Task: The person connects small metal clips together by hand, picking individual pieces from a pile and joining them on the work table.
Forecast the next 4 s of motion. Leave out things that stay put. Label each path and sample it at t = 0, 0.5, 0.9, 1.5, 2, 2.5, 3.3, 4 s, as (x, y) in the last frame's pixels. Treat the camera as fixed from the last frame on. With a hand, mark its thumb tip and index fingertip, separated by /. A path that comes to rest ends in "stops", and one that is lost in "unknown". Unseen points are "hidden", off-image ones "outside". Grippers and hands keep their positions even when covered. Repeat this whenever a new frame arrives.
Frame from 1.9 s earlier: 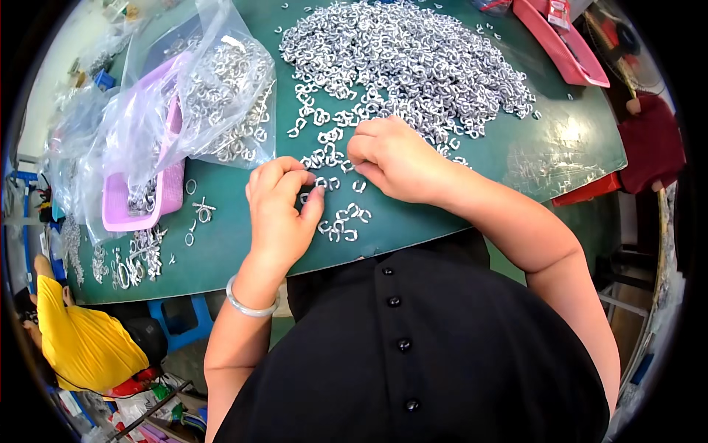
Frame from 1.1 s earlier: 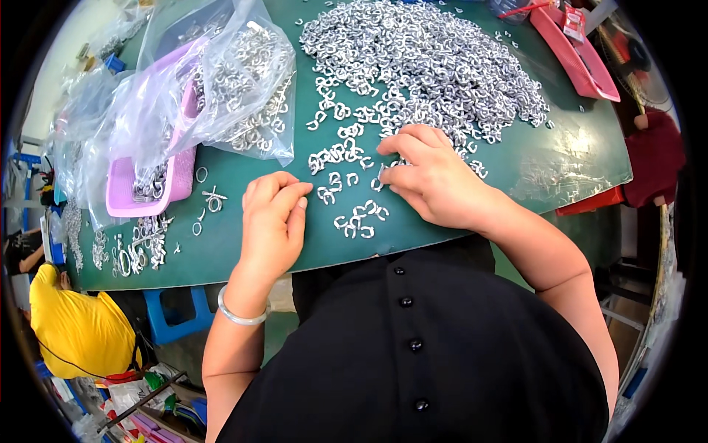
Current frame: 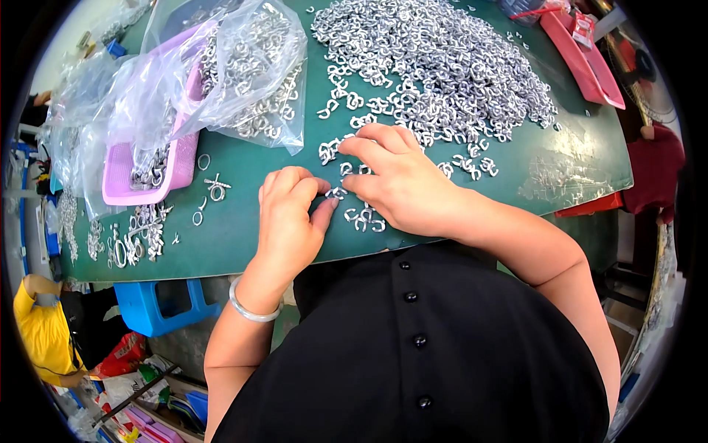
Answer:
left hand: (328, 203)/(324, 188) (328, 207)/(322, 199) (334, 205)/(328, 186) (328, 204)/(320, 197) (323, 202)/(314, 199) (330, 205)/(320, 162) (340, 203)/(330, 171) (331, 195)/(330, 175)
right hand: (365, 195)/(350, 183) (370, 204)/(356, 196) (374, 187)/(355, 178) (378, 200)/(358, 191) (369, 201)/(353, 187) (348, 198)/(342, 195) (352, 208)/(349, 198) (355, 200)/(350, 196)

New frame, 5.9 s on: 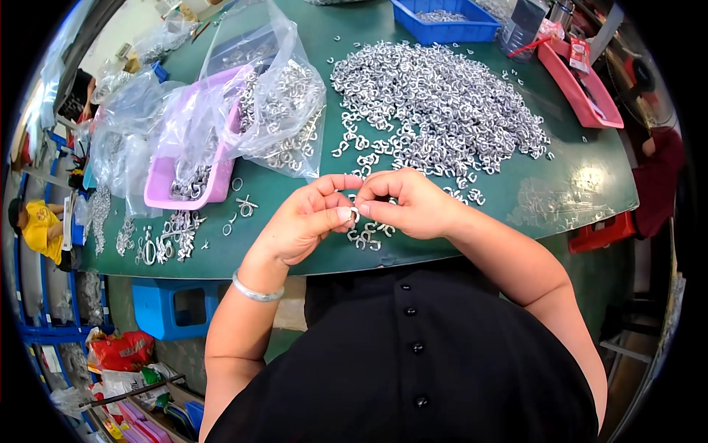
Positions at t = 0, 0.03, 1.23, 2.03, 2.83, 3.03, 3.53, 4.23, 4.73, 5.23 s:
small silver metal clip: hidden hidden hidden hidden hidden hidden hidden (339, 189) (341, 204) (340, 205)
left hand: (349, 210)/(358, 181) (349, 210)/(358, 180) (341, 214)/(354, 201) (346, 210)/(351, 194) (338, 232)/(346, 216) (356, 228)/(365, 201) (353, 232)/(357, 213) (329, 198)/(327, 193) (323, 204)/(329, 195) (322, 208)/(334, 200)
right hand: (360, 211)/(359, 213) (361, 211)/(360, 213) (361, 208)/(358, 214) (360, 207)/(359, 213) (413, 192)/(400, 190) (418, 197)/(402, 190) (403, 201)/(386, 193) (388, 188)/(389, 182) (390, 190)/(384, 182) (376, 194)/(371, 185)

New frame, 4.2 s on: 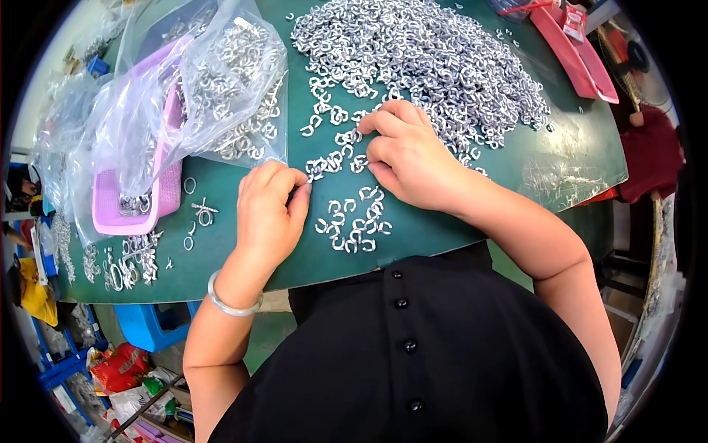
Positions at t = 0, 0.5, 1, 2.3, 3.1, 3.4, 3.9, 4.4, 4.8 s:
small silver metal clip: (313, 174) (319, 193) (317, 195) hidden hidden hidden hidden hidden hidden
small silver metal clip: hidden hidden hidden (341, 170) (348, 170) (347, 176) (354, 190) hidden hidden
left hand: (302, 186)/(298, 182) (295, 196)/(302, 185) (295, 201)/(310, 190) (328, 199)/(334, 178) (345, 178)/(341, 165) (339, 181)/(335, 172) (341, 185)/(340, 179) (333, 153)/(333, 140) (333, 177)/(353, 168)
right hand: (374, 167)/(374, 160) (376, 170)/(368, 160) (359, 177)/(353, 165) (388, 175)/(369, 169) (375, 160)/(365, 150) (382, 158)/(376, 151) (367, 140)/(359, 129) (367, 147)/(361, 140) (358, 134)/(350, 119)

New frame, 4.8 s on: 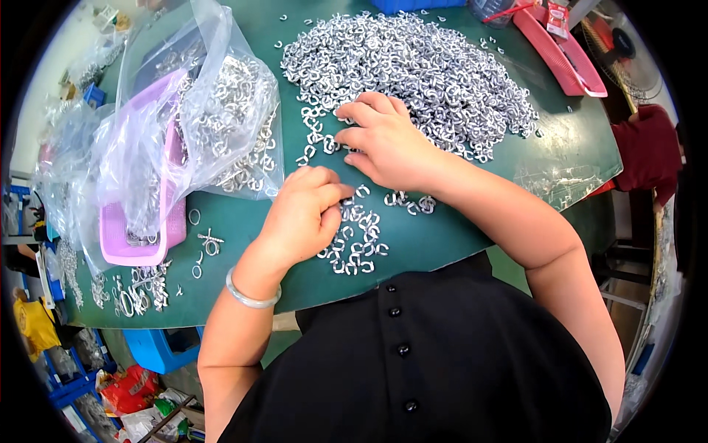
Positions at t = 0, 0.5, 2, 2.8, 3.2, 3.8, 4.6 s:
small silver metal clip: hidden (328, 157) (310, 167) (325, 164) (328, 167) (332, 170) (339, 187)
left hand: (330, 203)/(348, 193) (304, 182)/(314, 171) (303, 174)/(302, 163) (316, 173)/(312, 166) (322, 177)/(318, 170) (330, 184)/(324, 170) (339, 198)/(337, 191)
right hand: (351, 159)/(342, 145) (343, 157)/(337, 146) (332, 158)/(326, 154) (331, 164)/(327, 158) (329, 163)/(320, 159) (331, 170)/(321, 166) (352, 196)/(345, 191)

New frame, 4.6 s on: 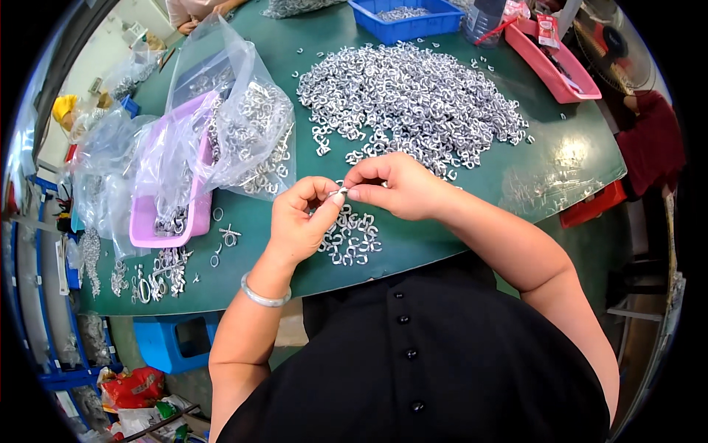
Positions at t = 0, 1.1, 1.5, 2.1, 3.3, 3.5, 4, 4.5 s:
small silver metal clip: (342, 192) (377, 198) (381, 202) (380, 205) (379, 200) (380, 200) (383, 203) (380, 207)
left hand: (340, 198)/(339, 193) (369, 197)/(367, 197) (374, 199)/(371, 196) (371, 197)/(372, 207) (375, 206)/(376, 194) (376, 209)/(373, 193) (376, 210)/(376, 202) (373, 213)/(371, 197)
right hand: (351, 197)/(346, 194) (384, 202)/(378, 198) (387, 204)/(382, 203) (388, 204)/(383, 210) (392, 201)/(388, 198) (390, 201)/(384, 199) (392, 202)/(386, 204) (389, 207)/(387, 208)

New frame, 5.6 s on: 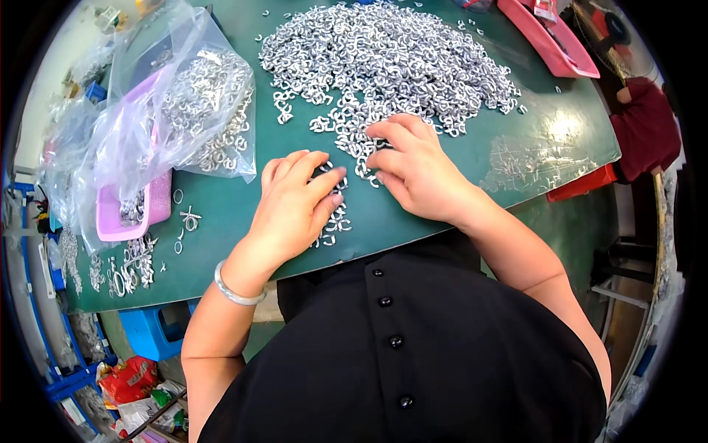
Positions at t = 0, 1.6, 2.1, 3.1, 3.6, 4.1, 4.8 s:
interlocked silver metal clips: hidden (387, 181) (391, 180) (373, 171) (371, 186) (366, 191) (406, 169)
left hand: (331, 196)/(338, 171) (358, 203)/(358, 188) (383, 194)/(384, 173) (362, 171)/(369, 164) (355, 182)/(363, 168) (349, 184)/(357, 168) (360, 207)/(371, 195)
right hand: (380, 175)/(370, 166) (399, 184)/(396, 173) (402, 186)/(401, 172) (385, 187)/(385, 176) (384, 194)/(389, 185) (383, 200)/(385, 192) (413, 180)/(411, 163)

